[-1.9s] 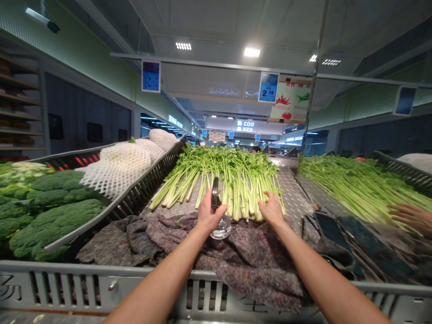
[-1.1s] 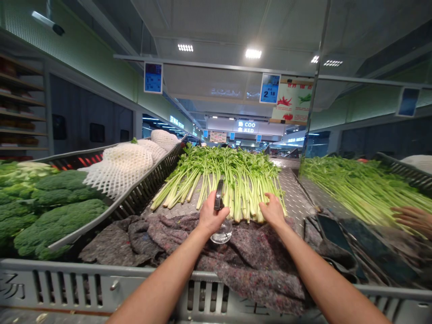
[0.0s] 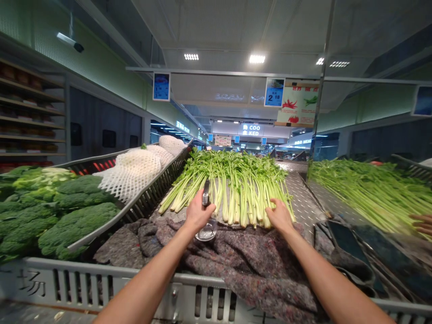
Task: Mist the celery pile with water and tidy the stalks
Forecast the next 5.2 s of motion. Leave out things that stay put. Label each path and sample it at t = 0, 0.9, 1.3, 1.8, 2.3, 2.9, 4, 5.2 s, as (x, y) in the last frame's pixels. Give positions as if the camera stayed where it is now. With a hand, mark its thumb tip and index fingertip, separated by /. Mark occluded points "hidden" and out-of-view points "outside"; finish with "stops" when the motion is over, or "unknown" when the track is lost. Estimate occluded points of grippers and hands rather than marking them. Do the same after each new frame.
clear spray bottle with black trigger: (206, 219) (192, 224) (183, 221) (185, 217) (196, 210) (214, 211) (231, 224) (267, 209)
left hand: (212, 204)/(210, 195) (198, 211)/(198, 202) (189, 205)/(186, 199) (192, 202)/(188, 193) (202, 197)/(200, 189) (220, 198)/(218, 192) (236, 208)/(235, 193) (214, 195)/(210, 187)
right hand: (269, 207)/(269, 201) (266, 208)/(267, 201) (267, 208)/(268, 201) (267, 207)/(267, 201) (266, 208)/(267, 201) (266, 208)/(266, 202) (224, 210)/(227, 190) (265, 190)/(267, 184)

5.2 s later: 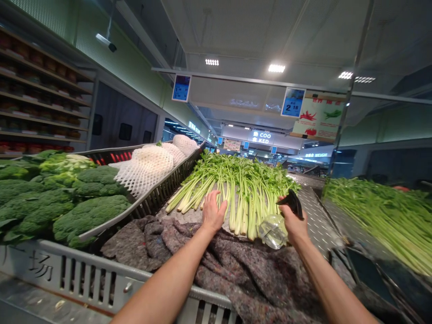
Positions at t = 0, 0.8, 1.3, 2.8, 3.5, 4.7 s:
clear spray bottle with black trigger: (279, 224) (298, 234) (297, 236) (301, 238) (297, 240) (297, 240)
left hand: (224, 201)/(221, 192) (230, 204)/(227, 196) (235, 207)/(233, 198) (254, 211)/(251, 200) unknown
right hand: (280, 204)/(282, 196) (300, 214)/(301, 207) (299, 216)/(301, 209) (303, 218)/(302, 212) (299, 218)/(298, 210) (298, 218)/(297, 212)

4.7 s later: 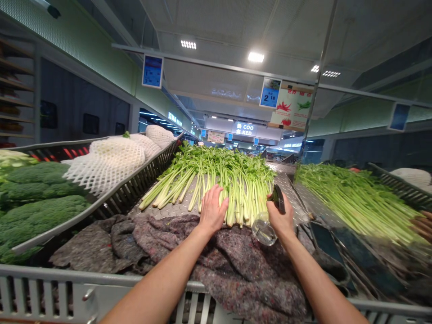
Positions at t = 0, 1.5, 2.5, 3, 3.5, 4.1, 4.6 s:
clear spray bottle with black trigger: (269, 221) (268, 223) (267, 223) (266, 224) (268, 222) (267, 223) (251, 211)
right hand: (270, 202)/(269, 196) (269, 202)/(269, 195) (268, 203)/(268, 194) (267, 202)/(265, 197) (271, 201)/(269, 197) (269, 203)/(269, 195) (252, 188)/(252, 183)

